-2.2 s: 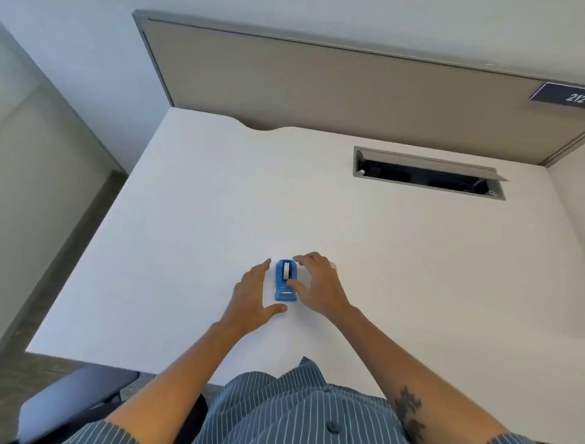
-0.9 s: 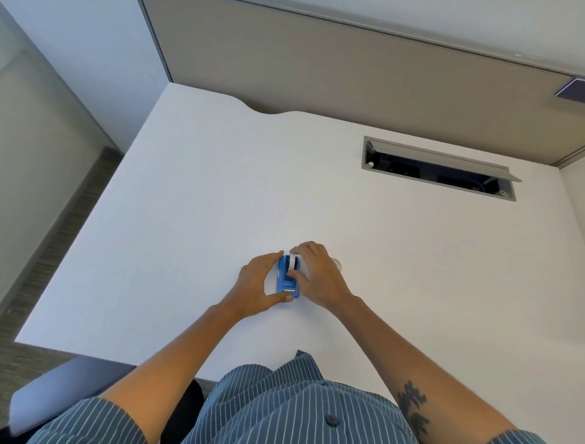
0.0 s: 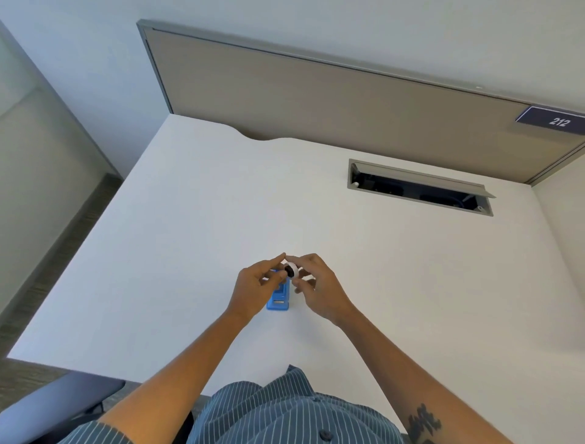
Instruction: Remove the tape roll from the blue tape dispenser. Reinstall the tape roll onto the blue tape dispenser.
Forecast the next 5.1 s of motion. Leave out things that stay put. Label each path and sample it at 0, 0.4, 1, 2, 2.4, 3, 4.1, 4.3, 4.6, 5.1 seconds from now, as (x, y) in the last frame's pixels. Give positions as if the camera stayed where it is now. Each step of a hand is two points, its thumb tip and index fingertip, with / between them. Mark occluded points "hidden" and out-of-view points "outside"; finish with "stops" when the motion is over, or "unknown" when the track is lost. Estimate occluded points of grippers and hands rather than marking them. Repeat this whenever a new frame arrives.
white tape roll: (292, 269) (301, 270) (313, 275) (314, 278) (311, 271) (310, 261) (308, 248) stops
black tape spindle: (289, 271) (301, 272) (313, 277) (311, 279) (315, 272) (313, 261) (345, 264) stops
left hand: (280, 272)/(283, 254) (295, 274)/(296, 266) (307, 279)/(308, 270) (306, 275)/(313, 266) (306, 267)/(306, 262) (312, 272)/(312, 247) (308, 256)/(310, 239) (311, 262)/(315, 235) (319, 287)/(331, 263) (319, 289)/(330, 271)
right hand: (299, 279)/(287, 257) (303, 276)/(298, 260) (315, 282)/(309, 267) (322, 273)/(318, 265) (317, 268)/(312, 262) (314, 261)/(313, 252) (344, 271)/(345, 259) stops

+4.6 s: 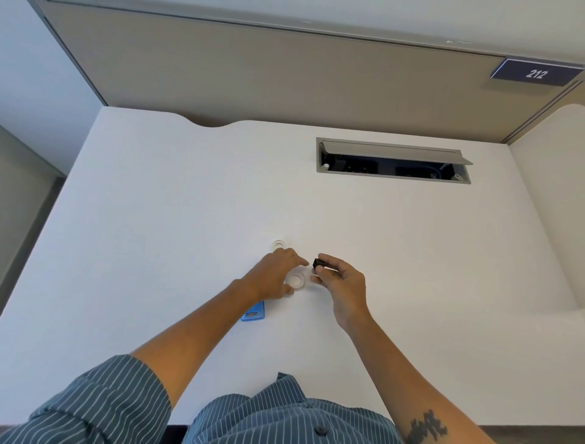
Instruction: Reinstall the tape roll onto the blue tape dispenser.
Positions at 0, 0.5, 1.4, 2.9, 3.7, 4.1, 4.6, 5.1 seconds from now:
clear beige tape roll: (295, 280) (296, 281) (286, 272) (289, 283) (272, 279) (249, 282) (248, 288) (248, 287)
black tape spindle: (319, 264) (320, 267) (298, 270) (285, 279) (268, 277) (246, 280) (245, 287) (246, 286)
left hand: (294, 290)/(305, 260) (295, 292)/(305, 269) (287, 281)/(286, 259) (287, 288)/(287, 269) (271, 290)/(264, 265) (249, 289)/(244, 271) (244, 300)/(242, 283) (246, 297)/(244, 283)
right hand: (318, 273)/(318, 260) (319, 275)/(321, 261) (301, 278)/(301, 263) (290, 283)/(290, 272) (276, 279)/(276, 270) (254, 280)/(255, 273) (259, 287)/(257, 272) (261, 287)/(256, 274)

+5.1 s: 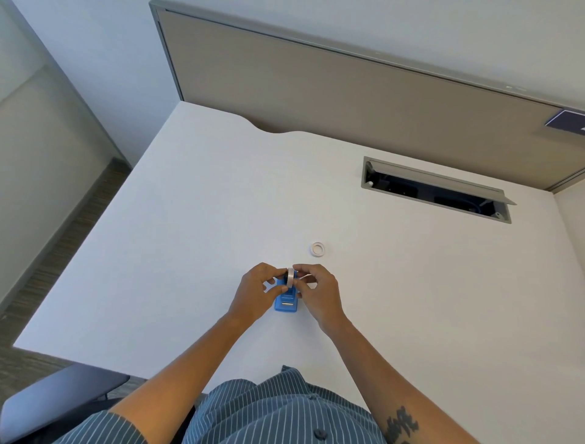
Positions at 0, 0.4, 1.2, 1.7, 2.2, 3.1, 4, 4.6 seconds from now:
left hand: (284, 287)/(284, 275) (285, 288)/(284, 275) (287, 291)/(287, 269) (291, 283)/(290, 270) (292, 285)/(289, 269) (293, 307)/(287, 267) stops
right hand: (299, 280)/(297, 268) (299, 281)/(297, 269) (297, 280)/(295, 268) (300, 273)/(295, 265) (296, 273)/(294, 268) (298, 277)/(295, 280) (302, 291)/(297, 291) (304, 295)/(298, 293)

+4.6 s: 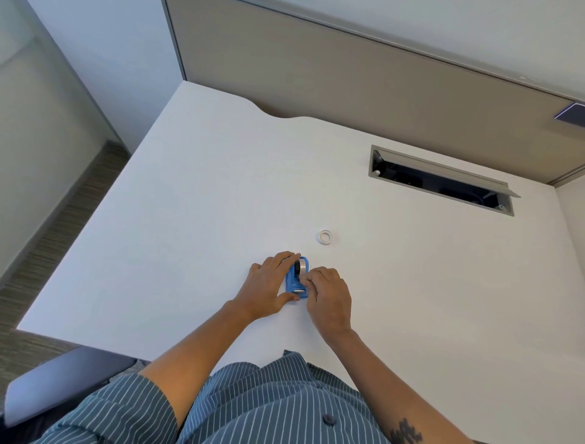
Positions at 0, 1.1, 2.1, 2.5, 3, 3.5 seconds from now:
right hand: (313, 282)/(307, 280) (310, 296)/(308, 295) (309, 302)/(304, 296) (305, 304)/(304, 302) (306, 295)/(310, 305) (309, 299)/(312, 302)

